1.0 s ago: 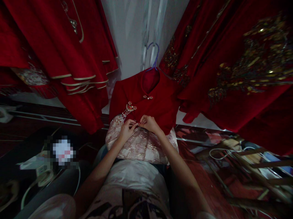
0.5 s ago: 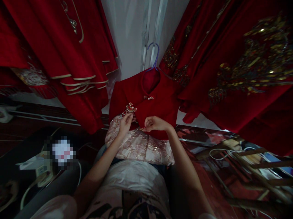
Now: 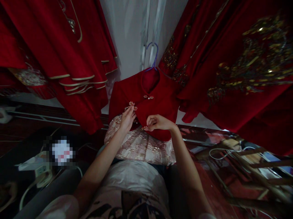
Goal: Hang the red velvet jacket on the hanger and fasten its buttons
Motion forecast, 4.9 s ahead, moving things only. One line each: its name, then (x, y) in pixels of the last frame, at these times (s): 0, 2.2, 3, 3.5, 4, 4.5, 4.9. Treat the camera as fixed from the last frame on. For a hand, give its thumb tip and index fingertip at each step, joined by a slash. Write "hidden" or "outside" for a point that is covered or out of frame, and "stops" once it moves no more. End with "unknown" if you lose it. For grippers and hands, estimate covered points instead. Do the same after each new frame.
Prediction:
red velvet jacket: (145, 103) (148, 85) (119, 108) stops
pink brocade dress: (141, 146) (141, 146) (145, 129) (144, 133) (146, 137) stops
right hand: (147, 130)/(148, 126) (173, 82)/(176, 85) (182, 86)/(180, 88) (183, 104)/(183, 105) (181, 106)/(178, 107) (196, 102)/(194, 101) (191, 93)/(190, 92)

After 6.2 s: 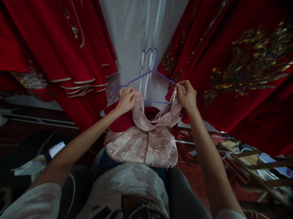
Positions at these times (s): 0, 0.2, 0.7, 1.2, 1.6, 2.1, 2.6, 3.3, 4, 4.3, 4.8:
red velvet jacket: (121, 122) (121, 122) (121, 122) (121, 122) (120, 118) (121, 109) (126, 107) (139, 95) (148, 93) (145, 96) (143, 107)
pink brocade dress: (146, 135) (145, 131) (145, 131) (144, 132) (145, 132) (146, 133) (148, 132) (143, 146) stops
purple hanger: (153, 77) (153, 76) (153, 75) (152, 76) (153, 76) (153, 74) (153, 73) (153, 69) stops
left hand: (137, 94)/(138, 96) (114, 90)/(116, 92) (116, 87)/(118, 89) (118, 96)/(120, 92) (121, 102)/(121, 103) (128, 77)/(125, 82) (137, 84)/(133, 88) (134, 86)/(131, 89) (134, 90)/(133, 90) (138, 93)/(136, 94) (146, 102)/(146, 100)
right hand: (177, 85)/(177, 85) (177, 84)/(177, 85) (177, 85)/(177, 86) (174, 87)/(175, 88) (175, 87)/(175, 87) (174, 88)/(175, 89) (164, 94)/(167, 97) (161, 89)/(164, 85) (181, 97)/(187, 95) (152, 94)/(156, 98) (148, 96)/(153, 100)

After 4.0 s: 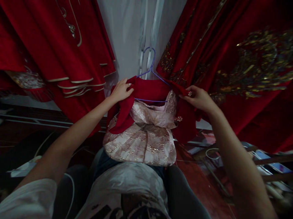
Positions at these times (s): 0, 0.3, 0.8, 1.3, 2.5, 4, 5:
red velvet jacket: (146, 92) (144, 95) (142, 106) (145, 106) (144, 109) (144, 103) (145, 103)
left hand: (133, 89)/(132, 89) (137, 93)/(135, 94) (145, 101)/(144, 99) (144, 103)/(139, 98) (146, 105)/(148, 104) (143, 108)/(148, 106) (135, 110)/(131, 108)
right hand: (180, 97)/(185, 95) (151, 94)/(155, 98) (147, 96)/(152, 100) (147, 105)/(151, 99) (150, 103)/(148, 99) (155, 114)/(158, 100) (170, 108)/(176, 109)

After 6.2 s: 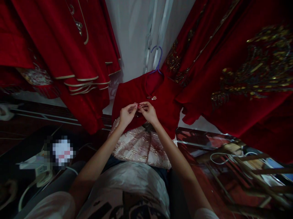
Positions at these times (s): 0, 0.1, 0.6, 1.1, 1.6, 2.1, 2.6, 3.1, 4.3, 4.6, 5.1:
left hand: (137, 108)/(138, 105) (137, 108)/(138, 105) (139, 108)/(138, 104) (137, 108)/(137, 106) (136, 122)/(137, 118) (134, 123)/(135, 120) (135, 124)/(136, 122) (134, 123)/(136, 121) (136, 124)/(137, 122) (136, 125)/(135, 121) (137, 124)/(137, 124)
right hand: (139, 108)/(140, 105) (140, 107)/(141, 105) (142, 107)/(141, 104) (140, 106)/(139, 105) (153, 119)/(149, 120) (149, 124)/(151, 123) (149, 125)/(152, 122) (150, 126)/(153, 124) (139, 121)/(140, 122) (140, 122)/(141, 119) (140, 125)/(141, 123)

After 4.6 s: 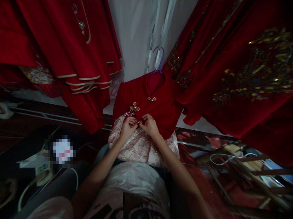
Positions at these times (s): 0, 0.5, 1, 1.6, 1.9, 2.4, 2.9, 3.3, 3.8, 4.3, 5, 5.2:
red velvet jacket: (146, 103) (147, 103) (147, 103) (148, 105) (148, 105) (150, 108) (153, 107) (154, 108) (156, 86) (156, 89) (126, 115) (126, 115)
pink brocade dress: (142, 148) (142, 148) (142, 148) (142, 148) (142, 148) (142, 148) (142, 148) (142, 148) (142, 148) (142, 148) (148, 133) (149, 133)
left hand: (137, 125)/(136, 121) (138, 124)/(138, 124) (138, 124)/(138, 124) (136, 108)/(138, 108) (137, 109)/(137, 108) (152, 103)/(153, 99) (155, 99)/(156, 98) (154, 98)/(154, 96) unknown
right hand: (141, 122)/(142, 119) (141, 124)/(142, 122) (140, 125)/(141, 123) (149, 132)/(148, 129) (148, 132)/(148, 129) (158, 138)/(155, 134) (157, 123)/(155, 122) (158, 90)/(157, 86) (178, 85)/(181, 85) (187, 90)/(186, 92) (192, 89)/(188, 93) (190, 89)/(188, 89)

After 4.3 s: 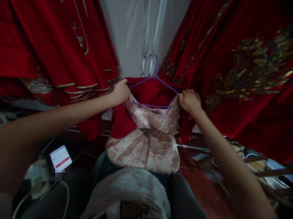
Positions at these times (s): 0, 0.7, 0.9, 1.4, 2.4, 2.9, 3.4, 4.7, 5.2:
red velvet jacket: (147, 95) (120, 120) stops
pink brocade dress: (146, 137) (146, 137) (146, 137) (146, 142) (149, 144) (149, 145) (149, 145) (147, 140) (146, 136)
left hand: (131, 93)/(130, 95) (126, 94)/(126, 93) (127, 94)/(127, 93) (120, 106)/(119, 108) (146, 114)/(147, 113) (147, 114)/(147, 114) (147, 113)/(147, 115) (139, 103)/(139, 104) (117, 97)/(118, 99)
right hand: (181, 94)/(181, 95) (185, 93)/(182, 96) (183, 93)/(182, 92) (182, 113)/(182, 115) (205, 107)/(205, 107) (201, 108)/(203, 108) (198, 105)/(199, 106) (178, 88)/(179, 89) (178, 88)/(180, 88)

